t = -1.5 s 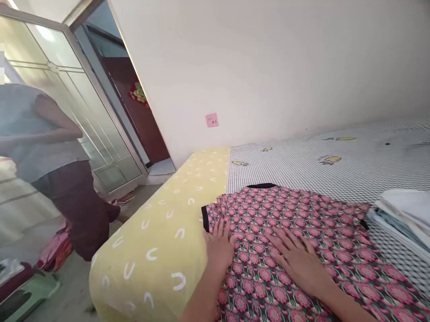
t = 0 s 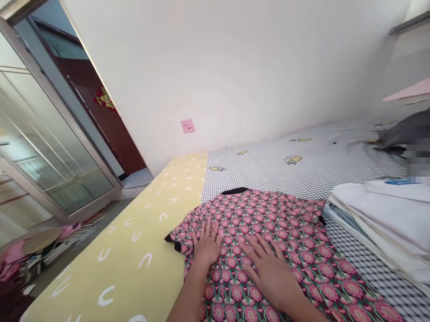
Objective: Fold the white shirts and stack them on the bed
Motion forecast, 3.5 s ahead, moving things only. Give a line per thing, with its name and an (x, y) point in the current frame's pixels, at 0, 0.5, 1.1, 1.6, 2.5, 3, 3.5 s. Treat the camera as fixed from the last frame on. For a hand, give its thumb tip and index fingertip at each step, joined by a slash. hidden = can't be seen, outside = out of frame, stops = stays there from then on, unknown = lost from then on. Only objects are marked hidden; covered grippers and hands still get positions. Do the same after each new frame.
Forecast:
pink floral shirt with black trim: (259, 255) (248, 246) (254, 252) (258, 256) (267, 284) (282, 321) outside
left hand: (221, 235)/(218, 224) (217, 232)/(213, 219) (219, 233)/(215, 221) (219, 232)/(215, 221) (220, 238)/(219, 226) outside outside
right hand: (243, 263)/(238, 244) (249, 218)/(247, 207) (265, 201)/(263, 189) (221, 211)/(220, 202) (320, 292)/(303, 263) (327, 297)/(311, 266) outside

